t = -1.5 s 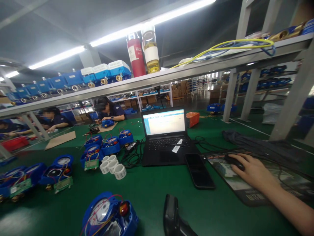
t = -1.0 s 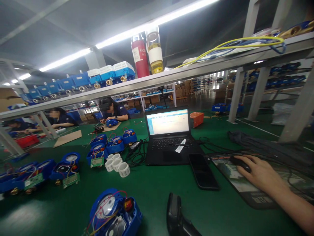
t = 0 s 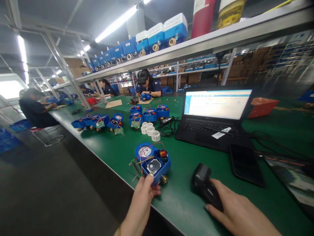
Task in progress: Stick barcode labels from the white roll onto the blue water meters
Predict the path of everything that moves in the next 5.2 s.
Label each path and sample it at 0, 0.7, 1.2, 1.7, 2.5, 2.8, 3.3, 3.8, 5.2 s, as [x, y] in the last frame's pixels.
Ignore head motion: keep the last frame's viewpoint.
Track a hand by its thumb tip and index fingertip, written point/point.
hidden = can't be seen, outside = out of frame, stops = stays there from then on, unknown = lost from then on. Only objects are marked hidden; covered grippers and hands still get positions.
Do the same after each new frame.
blue water meter with circuit board: [153, 163] [149, 157] hidden hidden [138, 149] [141, 150] [143, 150] [141, 150] [139, 149]
left hand: [152, 172]/[154, 177] [142, 162]/[144, 167] unknown
right hand: [210, 200]/[206, 183] [221, 185]/[217, 168] [240, 202]/[229, 171] [256, 195]/[248, 177] [160, 153]/[158, 150] [157, 151]/[156, 149] [155, 152]/[154, 149] [153, 154]/[152, 148] [153, 154]/[151, 147]

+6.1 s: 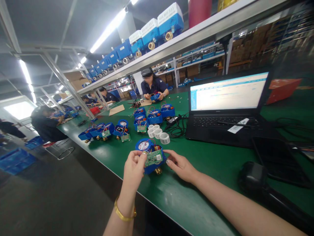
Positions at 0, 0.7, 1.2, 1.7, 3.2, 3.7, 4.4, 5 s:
blue water meter with circuit board: [151, 155] [150, 154] [135, 153] [129, 149] stops
white barcode label roll: [164, 138] [164, 138] [164, 138] [164, 138] [187, 144] [190, 145] [189, 142] [188, 140]
white barcode label roll: [158, 134] [158, 134] [158, 134] [158, 134] [172, 143] [179, 145] stops
white barcode label roll: [151, 133] [151, 133] [151, 133] [151, 133] [151, 133] [151, 133] [154, 137] [168, 149]
left hand: [145, 153]/[142, 155] [144, 160]/[144, 159] [127, 157]/[128, 155] [116, 150]/[108, 147] [169, 144]/[171, 144] [169, 145]/[171, 140] [155, 139]/[155, 137] [159, 127]/[156, 126]
right hand: [167, 161]/[163, 152] [170, 158]/[162, 150] [170, 159]/[163, 152] [169, 156]/[165, 152] [183, 142]/[185, 144] [184, 142]/[184, 139] [185, 142]/[183, 138] [187, 139]/[184, 135]

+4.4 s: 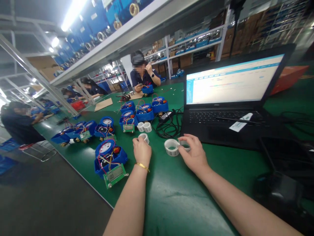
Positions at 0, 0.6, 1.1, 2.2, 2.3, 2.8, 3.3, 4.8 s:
white barcode label roll: [184, 146] [183, 144] [182, 142] [186, 150] [186, 153] [189, 159] stops
white barcode label roll: [143, 139] [160, 157] [160, 157] [156, 168] [152, 175] [161, 211] [148, 216] [145, 219]
pair of white label rolls: [144, 127] [147, 126] [163, 111] [200, 116] stops
left hand: [144, 143]/[144, 140] [149, 127]/[146, 125] [162, 116]/[161, 114] [159, 177]/[160, 171] [157, 188]/[156, 177] outside/[162, 225] outside/[145, 213] outside/[138, 214]
right hand: [180, 146]/[178, 141] [182, 143]/[179, 138] [182, 142]/[179, 135] [188, 147]/[182, 142] [186, 157]/[180, 155] outside outside outside

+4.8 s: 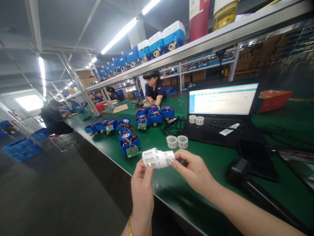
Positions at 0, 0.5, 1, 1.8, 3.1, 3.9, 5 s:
white barcode label roll: [153, 159] [152, 159] [151, 159] [157, 165] [157, 173] [154, 168] [181, 166]
left hand: [151, 163]/[150, 157] [150, 164]/[149, 158] [148, 164]/[148, 158] [154, 168]/[153, 159] [158, 168]/[160, 164] [155, 165]/[157, 160] unknown
right hand: [171, 161]/[171, 165] [171, 161]/[169, 165] [171, 159]/[171, 166] [169, 162]/[173, 170] [171, 168]/[166, 171] [173, 158]/[176, 161] [175, 155]/[174, 150]

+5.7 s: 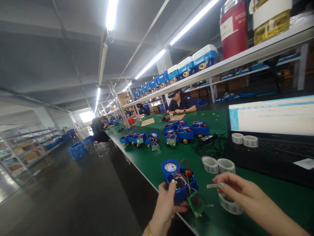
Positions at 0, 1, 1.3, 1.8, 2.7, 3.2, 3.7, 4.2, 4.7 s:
blue water meter with circuit board: [180, 182] [179, 179] [178, 178] [181, 180] [181, 179] [181, 178] [179, 176] stops
small barcode label: [213, 186] [217, 183] [218, 180] [194, 193] [186, 187] [186, 186] [185, 185] stops
left hand: [171, 178]/[168, 182] [189, 199]/[187, 196] [184, 194]/[187, 193] [167, 167]/[168, 167] [168, 165]/[169, 166] [168, 165]/[169, 166] [168, 166]/[168, 167] [168, 164]/[166, 165] [167, 166]/[165, 165]
right hand: [216, 184]/[217, 185] [219, 181]/[218, 183] [220, 179]/[219, 180] [201, 189]/[200, 192] [193, 185]/[192, 186] [193, 185]/[191, 185] [184, 190]/[191, 187] [207, 181]/[208, 180] outside

